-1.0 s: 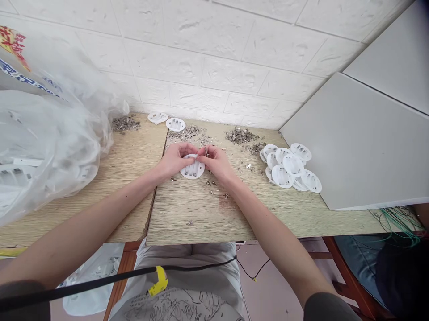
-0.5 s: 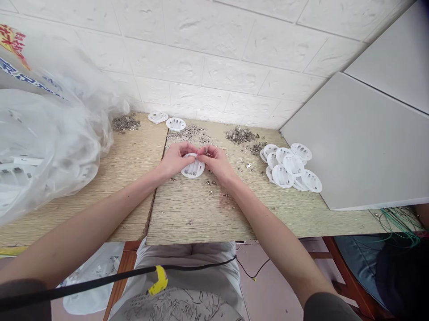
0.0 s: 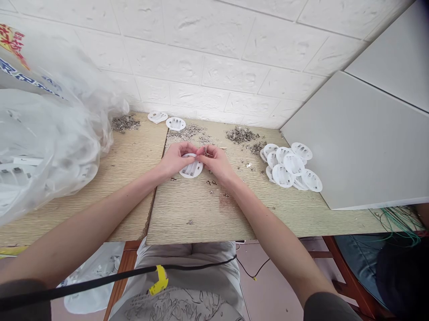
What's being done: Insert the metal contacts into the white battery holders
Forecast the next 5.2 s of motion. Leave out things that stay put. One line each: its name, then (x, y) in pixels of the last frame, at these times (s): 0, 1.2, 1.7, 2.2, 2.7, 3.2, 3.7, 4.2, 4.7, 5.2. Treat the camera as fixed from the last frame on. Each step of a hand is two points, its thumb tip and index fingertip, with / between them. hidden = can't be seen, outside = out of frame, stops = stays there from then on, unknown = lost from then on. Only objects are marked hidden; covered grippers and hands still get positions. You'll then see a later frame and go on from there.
white round battery holder: (191, 167) (201, 150) (190, 142) (192, 147) (196, 150) (198, 153) stops
thin metal tool: (206, 151) (211, 166) (204, 155) (204, 152) (204, 151) (206, 155) hidden hidden hidden hidden
left hand: (197, 160)/(200, 154) (202, 151)/(202, 137) (186, 125)/(195, 136) (191, 132)/(199, 139) (199, 140)/(201, 141) (205, 150)/(203, 146) (206, 152)/(203, 147) (206, 151)/(204, 148) stops
right hand: (196, 157)/(198, 155) (207, 144)/(211, 143) (207, 139)/(202, 146) (205, 150)/(203, 149) (203, 152)/(206, 159) (204, 156)/(207, 162) stops

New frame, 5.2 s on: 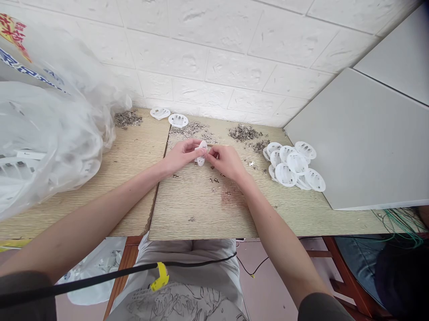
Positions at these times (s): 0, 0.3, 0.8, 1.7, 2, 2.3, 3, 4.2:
left hand: (210, 150)/(208, 148) (209, 149)/(207, 146) (210, 151)/(206, 145) (207, 146)/(203, 142) (207, 146)/(203, 142) (207, 146)/(202, 142) (206, 142)/(202, 141) (213, 160)/(205, 147)

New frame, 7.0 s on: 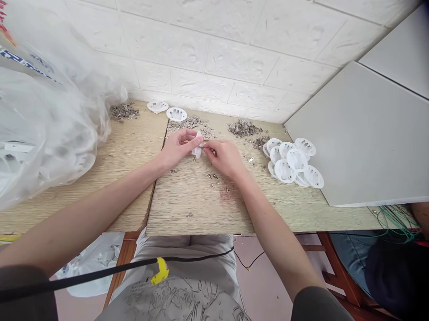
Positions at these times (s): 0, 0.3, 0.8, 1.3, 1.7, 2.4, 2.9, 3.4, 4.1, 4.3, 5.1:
left hand: (205, 137)/(200, 137) (207, 141)/(201, 138) (208, 140)/(201, 138) (205, 137)/(201, 138) (201, 132)/(200, 138) (206, 136)/(200, 138) (207, 140)/(201, 140) (205, 138)/(201, 140) (200, 132)/(198, 138) stops
right hand: (206, 149)/(203, 152) (205, 149)/(203, 156) (205, 149)/(203, 157) (204, 151)/(203, 158) (205, 149)/(203, 155) (205, 150)/(204, 159) (204, 151)/(203, 159) (204, 152)/(205, 161) (208, 146)/(207, 155) (208, 147)/(206, 154) (204, 149)/(203, 156)

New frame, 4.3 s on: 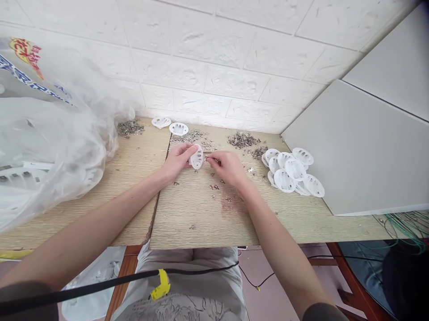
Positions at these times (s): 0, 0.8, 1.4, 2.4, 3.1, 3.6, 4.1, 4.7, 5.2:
left hand: (200, 145)/(198, 151) (203, 144)/(199, 152) (204, 145)/(200, 152) (211, 153)/(202, 152) (207, 147)/(200, 151) (208, 149)/(199, 153) (210, 151)/(200, 153) (210, 151)/(200, 152) (197, 140)/(197, 142)

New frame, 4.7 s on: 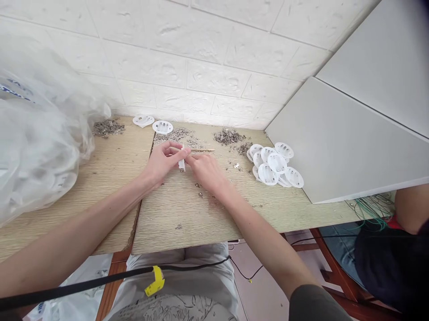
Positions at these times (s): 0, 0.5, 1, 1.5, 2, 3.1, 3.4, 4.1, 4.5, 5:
white round battery holder: (182, 160) (178, 149) (179, 150) (182, 153) (179, 152) (191, 164) (185, 171) (183, 176) (181, 177) (181, 179)
left hand: (192, 148)/(183, 151) (178, 138)/(179, 140) (178, 137)/(182, 144) (185, 151)/(178, 148) (180, 153)/(181, 156) (175, 155)/(179, 158) (186, 160)/(184, 162) (186, 170)/(181, 171) (184, 171)/(178, 173) (181, 172)/(176, 173)
right hand: (191, 163)/(186, 166) (189, 151)/(188, 163) (185, 150)/(188, 163) (188, 149)/(189, 152) (188, 156)/(182, 154) (193, 155)/(195, 157) (185, 161)/(185, 164) (186, 172)/(187, 169) (185, 172)/(186, 171) (187, 173)/(186, 173)

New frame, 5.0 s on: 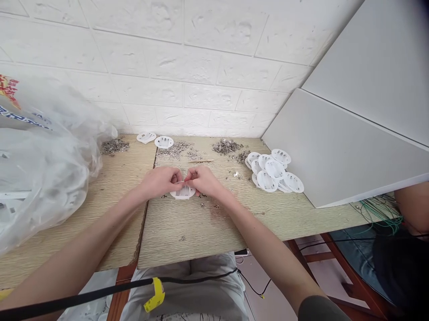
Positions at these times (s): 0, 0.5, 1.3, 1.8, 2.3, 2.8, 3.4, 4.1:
white round battery holder: (183, 191) (182, 194) (186, 176) (181, 170) (183, 172) (185, 174) (183, 168) (175, 168)
bunch of white battery holders: (272, 167) (272, 167) (272, 167) (272, 167) (276, 164) (271, 162) (281, 155) (176, 167)
left hand: (183, 184)/(178, 185) (183, 186)/(179, 184) (192, 172)/(193, 170) (188, 169)/(187, 168) (188, 172)/(188, 169) (190, 173)/(190, 172) (187, 170)/(186, 163) (173, 150)/(190, 158)
right hand: (188, 184)/(188, 184) (188, 183)/(187, 185) (193, 162)/(194, 156) (197, 169)/(190, 166) (249, 170)/(266, 148) (254, 167)/(253, 155) (271, 152)/(279, 141) (167, 171)/(166, 154)

